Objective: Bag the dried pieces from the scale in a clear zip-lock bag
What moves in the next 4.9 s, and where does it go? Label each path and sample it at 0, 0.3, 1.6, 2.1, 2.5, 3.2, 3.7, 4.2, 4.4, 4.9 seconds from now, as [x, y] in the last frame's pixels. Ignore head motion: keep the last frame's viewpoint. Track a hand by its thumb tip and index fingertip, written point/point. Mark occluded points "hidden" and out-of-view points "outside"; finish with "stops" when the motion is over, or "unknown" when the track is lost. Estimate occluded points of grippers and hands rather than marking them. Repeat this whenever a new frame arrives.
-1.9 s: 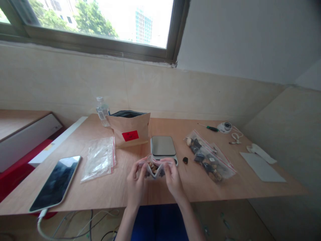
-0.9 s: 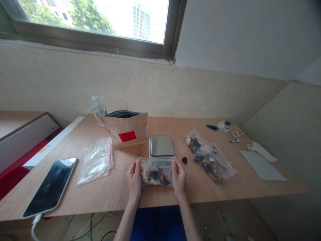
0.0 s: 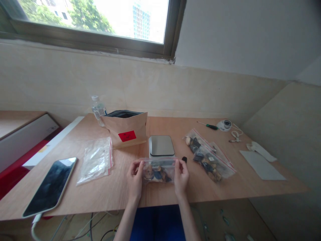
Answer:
left hand: [143, 162]/[143, 164] [143, 163]/[143, 163] [147, 163]/[146, 164] [148, 163]/[148, 164] [149, 164]/[149, 163] [152, 165]/[152, 165] [152, 166]/[152, 166] [151, 165]/[151, 164] [152, 166]/[151, 165] [154, 166]/[155, 167]
right hand: [177, 161]/[174, 160] [177, 161]/[174, 161] [174, 162]/[172, 162] [170, 162]/[169, 161] [170, 163]/[168, 161] [167, 164]/[166, 165] [167, 164]/[165, 166] [166, 165]/[165, 165] [167, 165]/[165, 166] [164, 167]/[162, 168]

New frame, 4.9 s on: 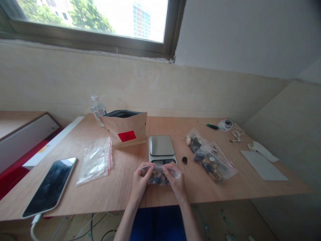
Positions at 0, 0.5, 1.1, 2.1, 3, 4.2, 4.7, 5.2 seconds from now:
clear zip-lock bag of dried pieces: [159, 175] [159, 176] [159, 177] [158, 176] [214, 170] [214, 175] stops
small dark dried piece: [185, 160] [185, 160] [185, 160] [185, 160] [185, 160] [165, 147] stops
left hand: [154, 167]/[155, 167] [156, 168]/[156, 168] [157, 169]/[157, 169] [145, 162]/[155, 166] [143, 163]/[153, 172] [147, 164]/[151, 170] [130, 148]/[131, 143] [119, 125]/[115, 120]
right hand: [164, 167]/[162, 169] [163, 167]/[161, 169] [161, 168]/[160, 170] [170, 164]/[165, 166] [237, 175]/[227, 170] [169, 148]/[164, 145] [183, 176]/[175, 177] [155, 190]/[143, 190]

